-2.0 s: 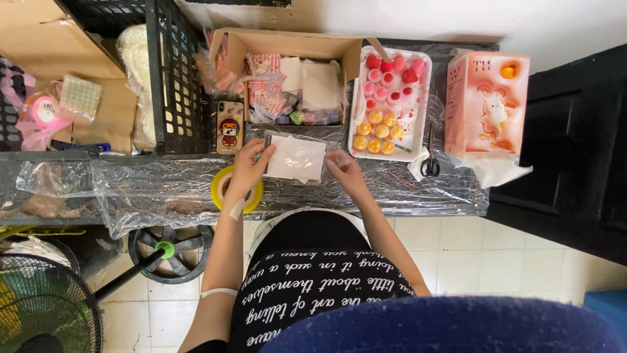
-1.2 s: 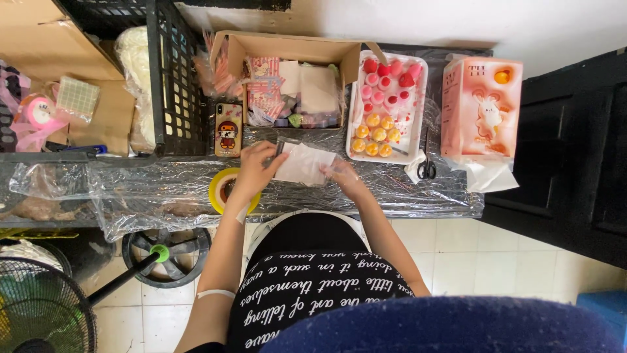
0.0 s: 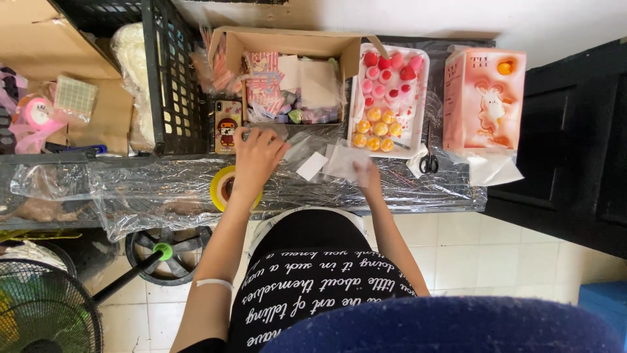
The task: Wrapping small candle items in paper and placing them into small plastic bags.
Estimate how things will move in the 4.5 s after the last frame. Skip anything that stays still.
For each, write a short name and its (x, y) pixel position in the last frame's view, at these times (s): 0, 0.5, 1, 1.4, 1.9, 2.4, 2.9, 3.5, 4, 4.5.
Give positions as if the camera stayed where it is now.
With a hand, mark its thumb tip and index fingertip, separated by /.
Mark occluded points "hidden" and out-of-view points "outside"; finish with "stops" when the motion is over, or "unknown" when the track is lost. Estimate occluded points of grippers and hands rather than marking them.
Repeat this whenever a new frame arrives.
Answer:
small clear plastic bag: (299, 153) (288, 152) (284, 150) (285, 153) (287, 156) (285, 156) (265, 132) (280, 151) (269, 148) (285, 152)
stack of white paper cards: (347, 163) (331, 163) stops
small white paper slip: (312, 166) (297, 166) (294, 163) (298, 167) (301, 168) (304, 175) (300, 174) (323, 169) (335, 168) hidden
left hand: (287, 144)/(278, 145) (276, 147)/(270, 147) (278, 150)/(271, 149) (269, 147)/(262, 147) (270, 144)/(261, 143) (273, 144)/(263, 144) (274, 147)/(265, 147) (264, 142)/(254, 144) (252, 141)/(244, 142) (265, 147)/(259, 146)
right hand: (354, 161)/(361, 158) (337, 162)/(341, 157) (330, 155)/(316, 157) (333, 159)/(331, 160) (345, 154)/(326, 155) (329, 167)/(313, 169) (324, 167)/(311, 172) (332, 162)/(327, 161) (349, 153)/(348, 152) (320, 153)/(312, 149)

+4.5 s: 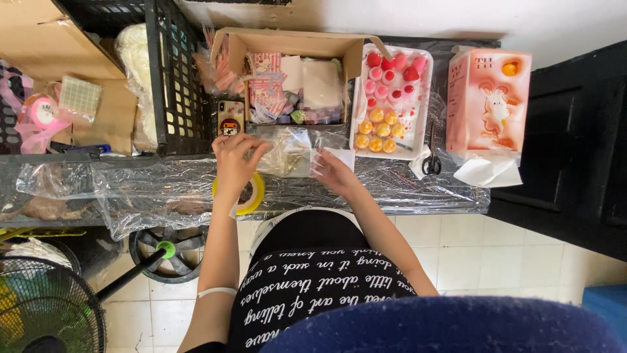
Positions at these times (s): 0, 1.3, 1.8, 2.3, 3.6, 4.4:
small clear plastic bag: (287, 152) (294, 153) (226, 147) (238, 142) (291, 166) (279, 171)
spare clear plastic bags: hidden (308, 144) (265, 67) (255, 69) (266, 73) (266, 73)
stack of white paper cards: (333, 163) (333, 163) (333, 163) (333, 163) (333, 163) (318, 157)
left hand: (268, 147)/(262, 145) (292, 159)/(286, 156) (223, 153)/(219, 141) (226, 144)/(192, 123) (287, 159)/(279, 146) (271, 159)/(263, 146)
right hand: (322, 153)/(314, 149) (306, 152)/(308, 144) (275, 80)/(274, 56) (257, 90)/(258, 68) (328, 162)/(332, 140) (307, 186)/(310, 162)

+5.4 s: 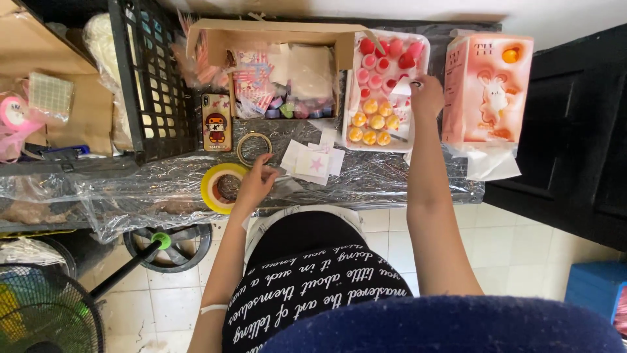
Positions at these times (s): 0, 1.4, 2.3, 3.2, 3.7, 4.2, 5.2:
small clear plastic bag: (284, 179) hidden hidden hidden hidden hidden (229, 147)
stack of white paper cards: (312, 161) (300, 162) (299, 155) (300, 155) (291, 149) (285, 149) (293, 162)
small white paper slip: (403, 88) (314, 144) (304, 149) (304, 149) (304, 149) hidden hidden
left hand: (276, 176)/(270, 156) (268, 182)/(269, 172) (272, 177)/(271, 150) (278, 174)/(283, 149) (261, 172)/(272, 147) (253, 168)/(260, 145) (221, 153)/(218, 139)
right hand: (410, 89)/(415, 80) (310, 145)/(312, 140) (311, 169)/(305, 149) (308, 166)/(318, 148) (297, 171)/(299, 154) (290, 164)/(293, 144) (280, 152)/(283, 146)

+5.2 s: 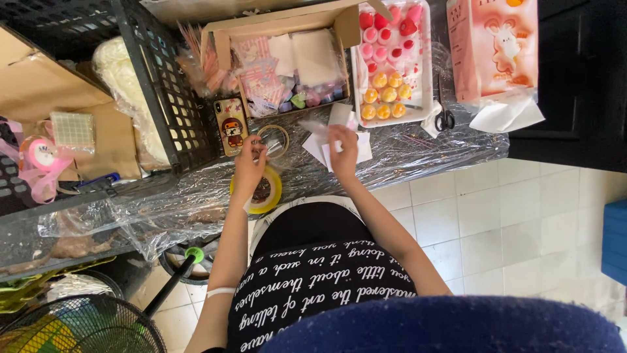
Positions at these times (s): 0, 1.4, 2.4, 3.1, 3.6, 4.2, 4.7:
small clear plastic bag: (271, 144) (317, 147) hidden (295, 154) (296, 162) hidden hidden
pale pink paper card: (315, 128) (316, 133) (292, 141) (294, 140) (300, 152) (307, 157) (304, 148)
left hand: (265, 151)/(260, 138) (299, 142)/(294, 145) (279, 149)/(274, 152) (281, 148)/(276, 152) (286, 157)/(280, 159) (292, 156)/(285, 160) (293, 150)/(285, 155)
right hand: (322, 139)/(324, 133) (353, 124)/(342, 132) (353, 120)/(363, 112) (342, 132)/(339, 110) (339, 134)/(330, 118) (326, 120)/(328, 114) (339, 108)/(342, 106)

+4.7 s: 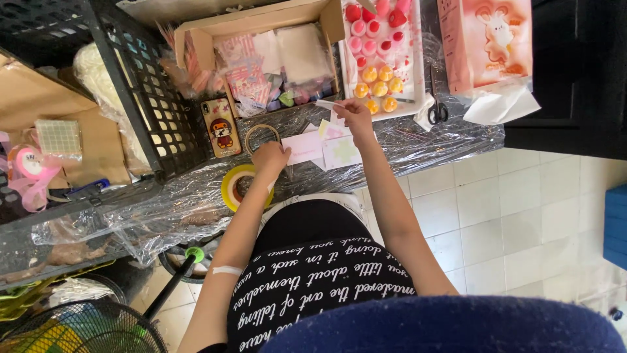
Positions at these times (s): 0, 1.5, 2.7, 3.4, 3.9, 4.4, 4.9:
small clear plastic bag: hidden hidden hidden (244, 148) (237, 146) (255, 141) (273, 137)
card with pink star: hidden hidden (324, 139) (269, 191) (293, 157) (304, 147) (278, 136)
left hand: (290, 150)/(282, 155) (279, 156)/(276, 145) (291, 154)/(290, 149) (232, 149)/(230, 146) (236, 153)/(223, 142) (287, 144)/(290, 144) (272, 141)/(270, 138)
right hand: (335, 106)/(338, 104) (358, 118)/(367, 118) (335, 137)/(331, 136) (273, 185)/(269, 177) (296, 154)/(298, 150) (313, 142)/(315, 145) (415, 142)/(417, 130)

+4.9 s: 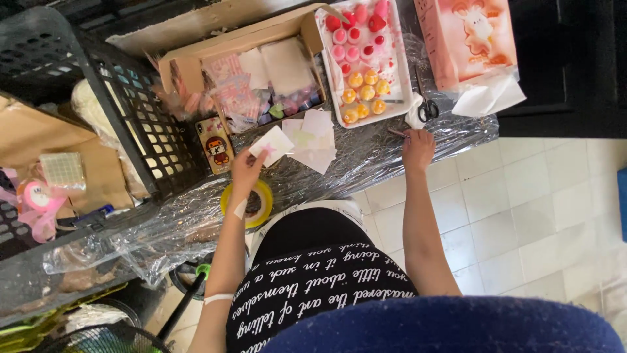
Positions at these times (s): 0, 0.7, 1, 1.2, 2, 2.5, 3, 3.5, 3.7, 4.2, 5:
small clear plastic bag: (266, 147) (276, 156) (285, 154) (279, 159) (292, 150) (300, 139) (313, 128) (315, 116) (316, 113) stops
card with pink star: (271, 146) (278, 152) (295, 148) (308, 141) (293, 146) (300, 138) (312, 129) (318, 123) (317, 118) (313, 113) (318, 111)
pink twist tie: (398, 133) (310, 135) hidden hidden hidden hidden hidden (318, 144) stops
small yellow candle: (363, 111) (363, 111) (363, 111) (363, 111) (363, 111) (363, 111) (379, 111) (353, 116) (334, 119) (327, 119) (327, 122)
left hand: (265, 152)/(264, 148) (272, 158)/(269, 155) (277, 156)/(277, 156) (268, 159)/(271, 155) (283, 153)/(275, 131) (294, 139)/(296, 134) (308, 129)/(309, 125) (315, 122)/(316, 118) (316, 120)/(319, 110) (306, 121)/(312, 120) (309, 120)/(313, 115)
right hand: (408, 140)/(409, 129) (309, 148)/(308, 145) (308, 145)/(308, 145) (322, 140)/(321, 137) (306, 149)/(309, 146) (346, 131)/(356, 122) (371, 119)/(384, 100) (348, 127)/(351, 103) (329, 133)/(333, 103) (323, 136)/(331, 105) (325, 136)/(330, 111)

